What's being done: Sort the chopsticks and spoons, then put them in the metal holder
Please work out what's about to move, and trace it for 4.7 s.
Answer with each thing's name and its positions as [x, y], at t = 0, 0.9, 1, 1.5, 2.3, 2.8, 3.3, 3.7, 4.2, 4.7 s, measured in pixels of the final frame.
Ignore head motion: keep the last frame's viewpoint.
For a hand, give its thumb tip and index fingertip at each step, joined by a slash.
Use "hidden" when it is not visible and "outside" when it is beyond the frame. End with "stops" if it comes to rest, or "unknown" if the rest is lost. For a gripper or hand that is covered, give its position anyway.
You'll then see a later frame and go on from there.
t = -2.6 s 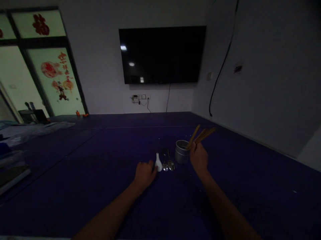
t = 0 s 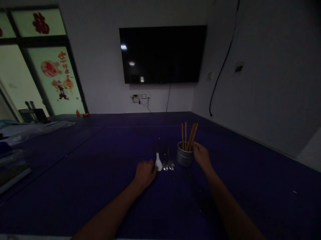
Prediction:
white soup spoon: [159, 163] [158, 159] [158, 159] [152, 157] [157, 155] [169, 151] [198, 143] [194, 146] stops
left hand: [157, 167]/[153, 168] [160, 172]/[162, 161] [159, 171]/[162, 161] [158, 171]/[160, 164] [159, 170]/[163, 163] [166, 176]/[171, 165] [165, 175]/[167, 168] [164, 175]/[167, 169] stops
right hand: [194, 144]/[188, 143] [166, 162]/[162, 160] [165, 163]/[162, 163] [164, 165]/[164, 168] [164, 162]/[161, 161] [168, 153]/[166, 156] [200, 141]/[196, 143] [196, 143]/[193, 147] [195, 145]/[195, 147] [192, 149]/[194, 147]

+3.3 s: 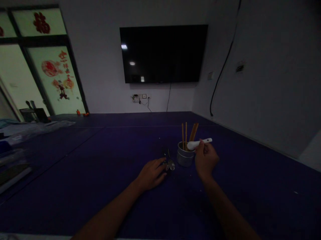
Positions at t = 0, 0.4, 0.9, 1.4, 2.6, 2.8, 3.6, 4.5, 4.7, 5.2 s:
white soup spoon: [198, 143] [194, 146] [194, 147] [196, 148] [192, 148] stops
metal spoon: [171, 161] [171, 161] [171, 161] [171, 161] [171, 161] [171, 161] [170, 160] [166, 154] [158, 151] [163, 164]
left hand: [165, 175]/[168, 168] [164, 175]/[167, 169] [164, 175]/[166, 171] [164, 175]/[166, 171] [164, 176]/[165, 174] [164, 176]/[165, 174] [164, 176]/[163, 175] [162, 171]/[161, 171] [159, 164]/[158, 160] [159, 165]/[158, 152]
right hand: [201, 141]/[197, 143] [196, 143]/[193, 147] [195, 146]/[196, 147] [192, 149]/[195, 147] [195, 143]/[197, 143] [192, 144]/[192, 140] [170, 166]/[172, 166] [168, 162]/[167, 162] [163, 163]/[160, 160] [161, 168]/[155, 157]

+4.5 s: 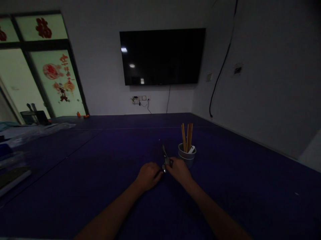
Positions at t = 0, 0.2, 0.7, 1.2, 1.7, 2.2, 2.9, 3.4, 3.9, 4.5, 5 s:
metal spoon: [166, 156] [158, 153] [163, 165] [169, 165] [168, 164] [185, 148] [201, 148] [198, 148] stops
left hand: [162, 173]/[161, 173] [159, 165]/[158, 162] [159, 167]/[158, 153] [161, 169]/[164, 156] [163, 172]/[163, 164] [159, 168]/[160, 165] [159, 169]/[159, 169] stops
right hand: [168, 164]/[167, 164] [163, 165]/[160, 162] [161, 170]/[155, 159] [162, 164]/[162, 161] [165, 160]/[163, 164] [188, 144]/[184, 148] [202, 142]/[198, 147] [201, 142]/[202, 142] [166, 159]/[168, 156] [163, 169]/[168, 170] [164, 165]/[165, 167]

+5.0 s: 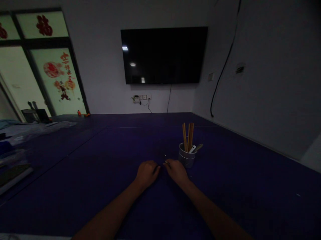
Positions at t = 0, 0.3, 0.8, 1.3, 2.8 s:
metal spoon: [164, 163] [149, 155] [156, 162] [159, 165] [186, 153]
left hand: [159, 167]/[158, 169] [154, 159]/[154, 156] [157, 164]/[158, 163] [159, 168]/[158, 166] [159, 167]/[160, 163]
right hand: [164, 164]/[165, 167] [159, 166]/[159, 167] [160, 168]/[158, 168] [156, 171]/[155, 162] [182, 149]/[185, 147]

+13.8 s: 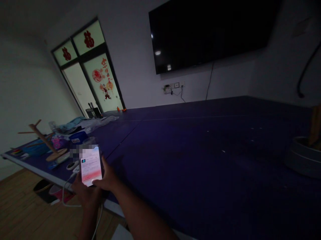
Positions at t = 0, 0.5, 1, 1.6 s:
right hand: [90, 187]/[103, 155] [89, 186]/[101, 157] [86, 192]/[99, 156] [85, 192]/[100, 155]

